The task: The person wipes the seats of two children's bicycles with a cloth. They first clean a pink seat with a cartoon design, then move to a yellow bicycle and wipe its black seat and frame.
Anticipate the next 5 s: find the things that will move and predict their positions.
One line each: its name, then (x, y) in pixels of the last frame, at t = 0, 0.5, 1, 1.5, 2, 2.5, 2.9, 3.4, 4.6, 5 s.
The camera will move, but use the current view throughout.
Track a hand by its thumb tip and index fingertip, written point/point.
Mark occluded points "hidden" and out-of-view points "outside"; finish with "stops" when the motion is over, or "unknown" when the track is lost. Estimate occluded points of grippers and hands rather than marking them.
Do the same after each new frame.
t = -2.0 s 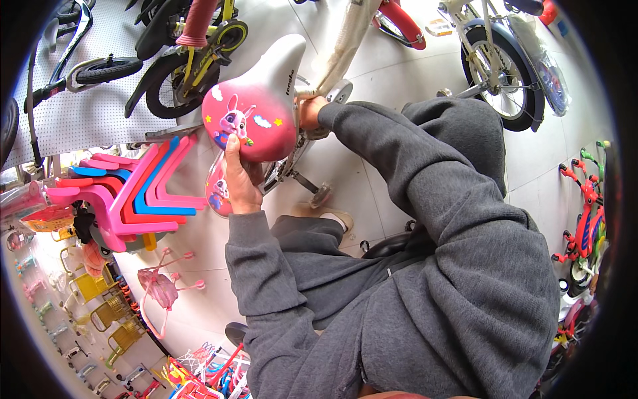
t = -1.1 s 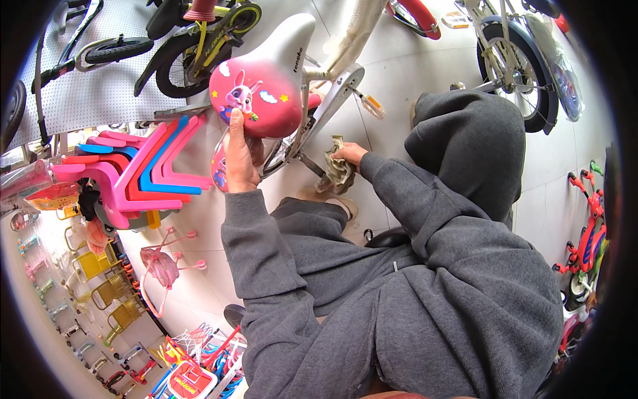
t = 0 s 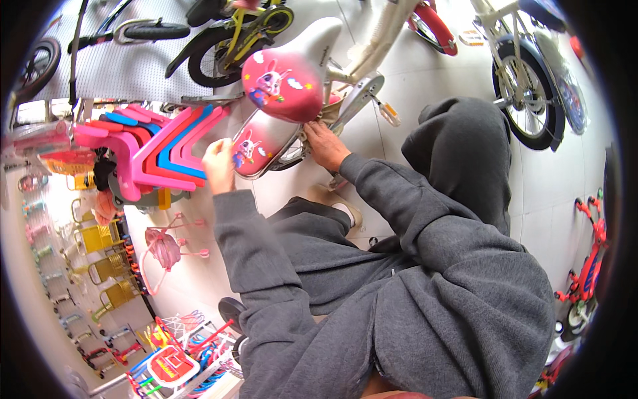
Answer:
beige cleaning cloth: (321, 122) (310, 121) (324, 119) (322, 126) (308, 135) (330, 153) (318, 131) (313, 137) (305, 159) (274, 150)
left hand: (226, 137)/(228, 138) (257, 146)/(248, 150) (257, 147)/(248, 150) (260, 146)/(251, 147) (241, 145)/(235, 151) (246, 138)/(254, 154) (247, 138)/(255, 153) (253, 137)/(261, 148) (254, 144)/(254, 138) (289, 141)/(272, 134)
right hand: (315, 144)/(304, 122) (308, 129)/(310, 127) (301, 141)/(296, 138) (300, 147)/(294, 141) (301, 150)/(290, 142) (328, 140)/(328, 127) (314, 118)/(317, 107) (310, 133)/(303, 125) (290, 149)/(276, 147) (264, 142)/(254, 135)

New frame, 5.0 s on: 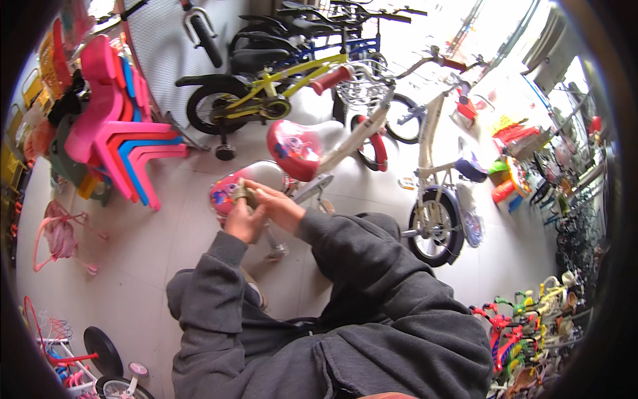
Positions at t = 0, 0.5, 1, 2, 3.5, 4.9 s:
beige cleaning cloth: (249, 202) (239, 235) (226, 240) (215, 220) (258, 230) (255, 242)
left hand: (266, 201)/(244, 191) (216, 235)/(230, 228) (211, 240)/(218, 240) (223, 227)/(221, 223) (232, 212)/(230, 212) (238, 224)/(237, 216)
right hand: (255, 190)/(242, 181) (252, 219)/(245, 217) (256, 225)/(259, 231) (314, 140)/(304, 129) (274, 199)/(274, 199) (246, 215)/(240, 203)

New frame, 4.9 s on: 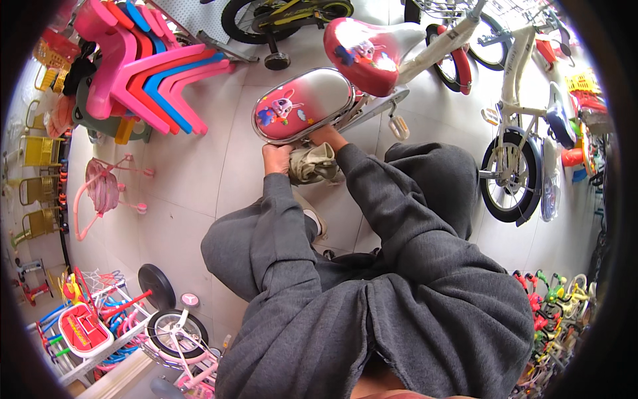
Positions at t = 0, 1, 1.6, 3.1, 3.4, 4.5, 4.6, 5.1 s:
beige cleaning cloth: (313, 165) (303, 169) (306, 165) (327, 170) (352, 203) (333, 188) (337, 187) (342, 178)
scrap of clear plastic wrap: hidden hidden hidden (360, 117) (368, 132) (329, 108) (315, 117) (327, 111)
left hand: (293, 144)/(292, 135) (281, 134)/(277, 126) (272, 129)/(278, 127) (304, 130)/(304, 140) (361, 161)/(359, 156) (339, 124)/(347, 121) (345, 128)/(351, 115) (341, 126)/(336, 123)
right hand: (302, 134)/(294, 119) (306, 126)/(305, 116) (303, 126)/(302, 114) (361, 123)/(359, 121) (371, 114)/(368, 112) (346, 94)/(322, 95) (334, 121)/(313, 103) (338, 127)/(337, 120)

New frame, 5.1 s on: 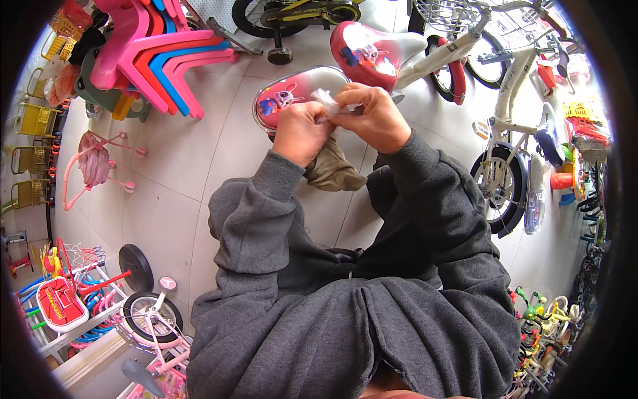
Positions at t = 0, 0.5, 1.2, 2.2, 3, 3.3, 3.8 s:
left hand: (337, 118)/(333, 116) (324, 105)/(328, 102) (324, 106)/(320, 100) (327, 110)/(324, 109) (329, 107)/(323, 96) (326, 111)/(324, 105) (322, 112)/(319, 106)
right hand: (334, 118)/(334, 111) (344, 117)/(324, 94) (331, 119)/(322, 90) (335, 105)/(328, 97) (335, 110)/(328, 101) (331, 109)/(329, 99) (341, 102)/(335, 79)

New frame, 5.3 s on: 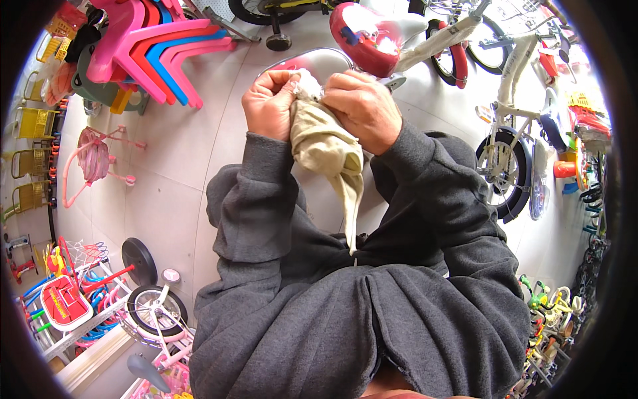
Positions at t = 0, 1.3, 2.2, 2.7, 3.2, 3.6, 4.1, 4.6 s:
beige cleaning cloth: (327, 148) (359, 154) (392, 149) (376, 149) (396, 144) (388, 162) (380, 136) (390, 136)
scrap of clear plastic wrap: (307, 86) (357, 81) (398, 95) (388, 92) (377, 76) (365, 91) (382, 84) (381, 75)
left hand: (299, 75)/(296, 73) (353, 82)/(359, 80) (392, 92)/(389, 81) (390, 96)/(386, 82) (375, 80)/(373, 77) (368, 87)/(366, 78) (383, 82)/(378, 85) (379, 75)/(377, 71)
right hand: (329, 110)/(329, 106) (368, 89)/(366, 76) (406, 89)/(401, 87) (391, 89)/(391, 87) (389, 89)/(378, 68) (379, 91)/(379, 86) (397, 77)/(390, 77) (389, 75)/(387, 71)

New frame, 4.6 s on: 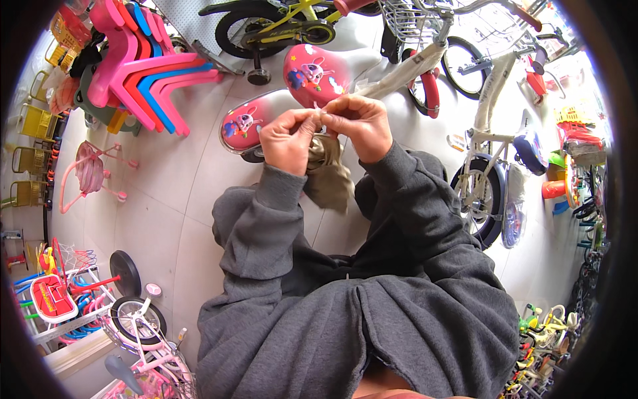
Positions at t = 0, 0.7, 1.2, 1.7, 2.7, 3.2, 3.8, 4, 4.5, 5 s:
beige cleaning cloth: (328, 175) (333, 170) (334, 175) (333, 174) (326, 179) (296, 170) (285, 130) (198, 94) (257, 128) (303, 115)
scrap of clear plastic wrap: (319, 117) (321, 104) hidden hidden hidden hidden hidden hidden hidden hidden
left hand: (317, 117)/(317, 113) (321, 108)/(326, 110) (338, 111)/(346, 110) (337, 119)/(343, 121) (292, 113)/(311, 114) (225, 119)/(240, 115) (277, 129)/(271, 102) (211, 97)/(197, 76) (273, 148)/(272, 111) (323, 115)/(315, 91)
right hand: (325, 117)/(324, 112) (331, 110)/(327, 100) (547, 46)/(535, 26) unknown

